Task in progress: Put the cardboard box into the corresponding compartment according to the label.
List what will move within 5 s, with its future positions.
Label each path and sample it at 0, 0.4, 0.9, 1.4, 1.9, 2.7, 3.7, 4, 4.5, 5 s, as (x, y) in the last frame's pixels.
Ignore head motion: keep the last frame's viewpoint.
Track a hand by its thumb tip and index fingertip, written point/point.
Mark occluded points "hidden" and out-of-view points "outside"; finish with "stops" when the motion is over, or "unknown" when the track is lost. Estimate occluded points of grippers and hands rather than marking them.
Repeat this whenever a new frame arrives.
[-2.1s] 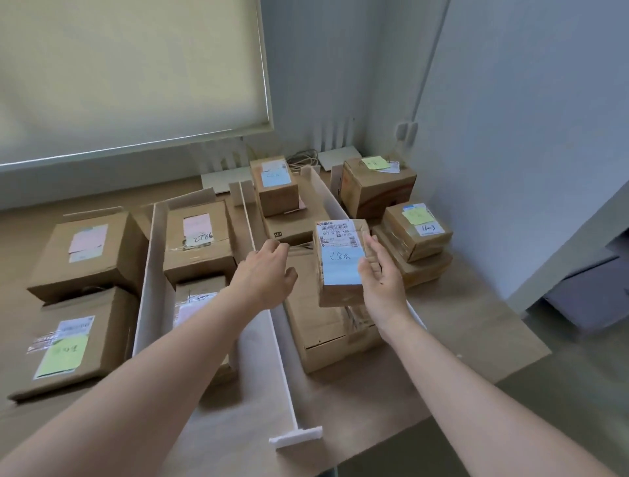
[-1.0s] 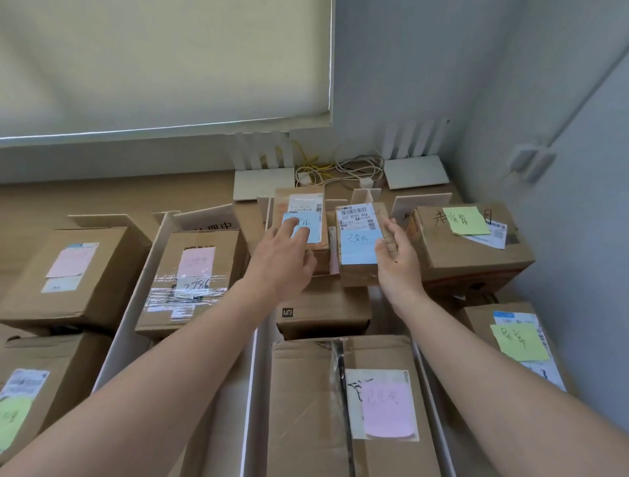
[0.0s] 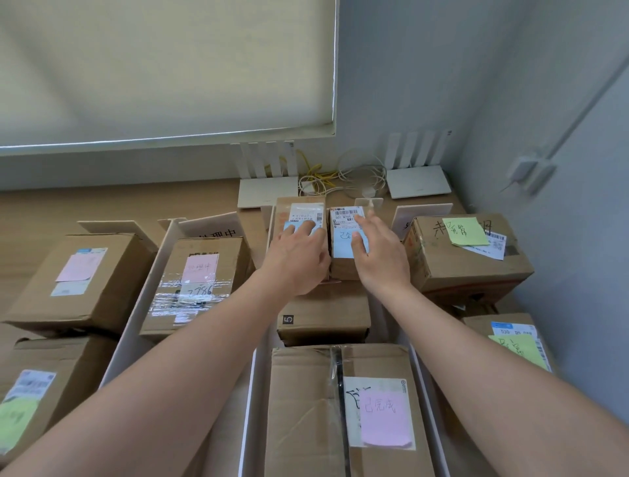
left hand: (326, 248)/(320, 234) (296, 277)/(288, 253) outside unknown
right hand: (357, 232)/(359, 215) (317, 259)/(325, 232) outside/(8, 388) unknown

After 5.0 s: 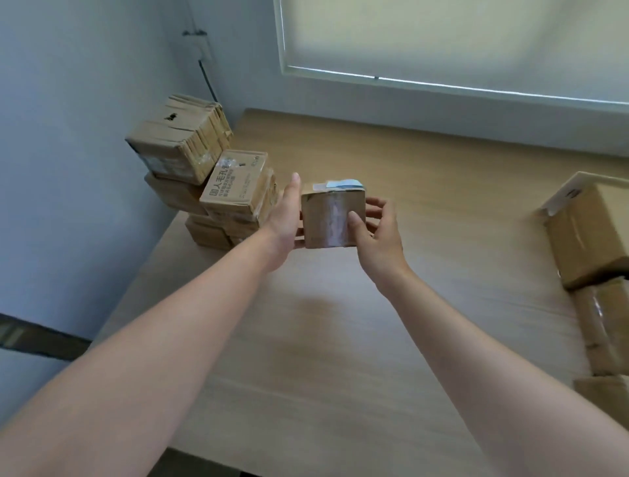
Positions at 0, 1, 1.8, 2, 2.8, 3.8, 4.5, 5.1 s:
small shiny-taped cardboard box with blue note: (333, 215) (375, 265) outside outside outside outside outside outside
left hand: (298, 173)/(317, 195) (302, 266)/(329, 246) unknown
right hand: (353, 214)/(364, 204) (420, 279)/(430, 264) unknown

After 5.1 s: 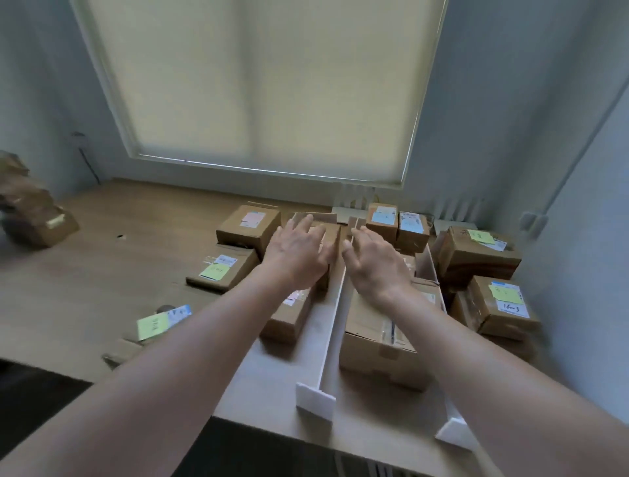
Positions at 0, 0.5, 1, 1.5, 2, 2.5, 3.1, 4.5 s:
cardboard box with printed Chinese text and blue note: (24, 197) (24, 197) (24, 197) (24, 197) (24, 197) (24, 197) (27, 194) (3, 153)
left hand: (331, 241)/(320, 226) (68, 226)/(68, 202) outside outside outside outside outside outside
right hand: (346, 241)/(354, 229) (96, 210)/(126, 201) outside outside outside outside outside/(16, 173) outside

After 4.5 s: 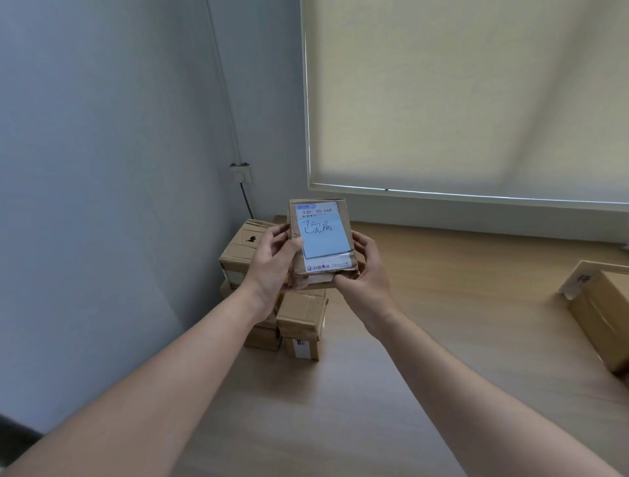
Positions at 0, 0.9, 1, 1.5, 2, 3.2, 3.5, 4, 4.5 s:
cardboard box with printed Chinese text and blue note: (322, 241) (421, 365) (472, 414) hidden hidden outside outside outside outside
left hand: (299, 234)/(293, 226) (396, 370)/(395, 330) (441, 423)/(445, 372) unknown
right hand: (328, 278)/(347, 237) (447, 399)/(487, 353) (514, 463)/(563, 412) unknown

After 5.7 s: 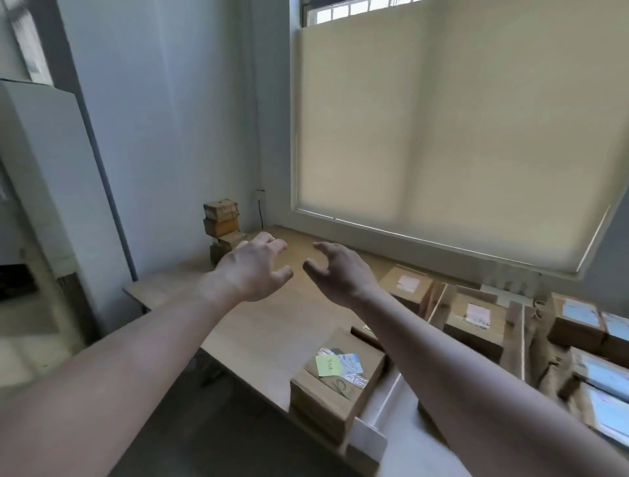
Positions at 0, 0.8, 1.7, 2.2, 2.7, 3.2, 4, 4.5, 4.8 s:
flat cardboard box with blue note and label marked 100: (233, 240) (233, 240) (233, 240) (233, 240) (234, 241) (235, 235) (228, 225) (223, 223) (215, 223)
left hand: (294, 265)/(287, 240) (192, 233)/(192, 225) (201, 231)/(206, 229) (214, 240)/(221, 236) (219, 239)/(223, 236) (218, 227)/(223, 230) (215, 218)/(219, 226) (209, 218)/(214, 217) (200, 222)/(207, 213)
right hand: (305, 259)/(315, 242) (198, 230)/(207, 235) (209, 232)/(215, 233) (225, 238)/(231, 236) (230, 240)/(234, 240) (231, 236)/(237, 234) (222, 223)/(231, 228) (222, 225)/(231, 220) (209, 226)/(222, 220)

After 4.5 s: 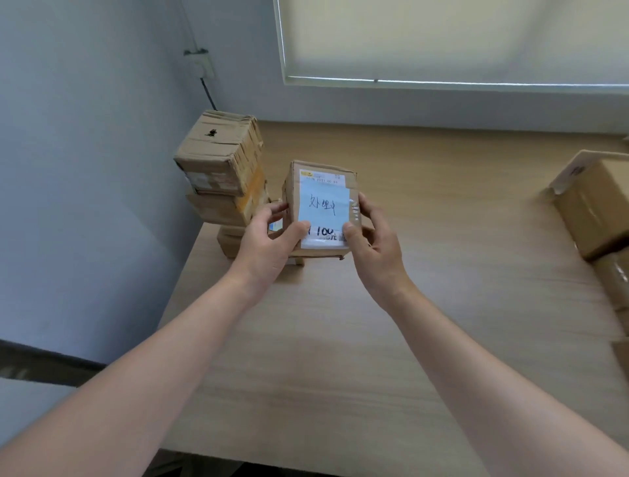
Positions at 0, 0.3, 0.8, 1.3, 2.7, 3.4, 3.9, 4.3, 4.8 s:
flat cardboard box with blue note and label marked 100: (323, 209) (355, 237) (604, 447) outside outside outside outside stops
left hand: (310, 222)/(296, 205) (326, 267)/(321, 220) outside/(597, 418) outside outside outside outside outside outside
right hand: (348, 225)/(357, 197) (375, 274)/(404, 231) outside unknown

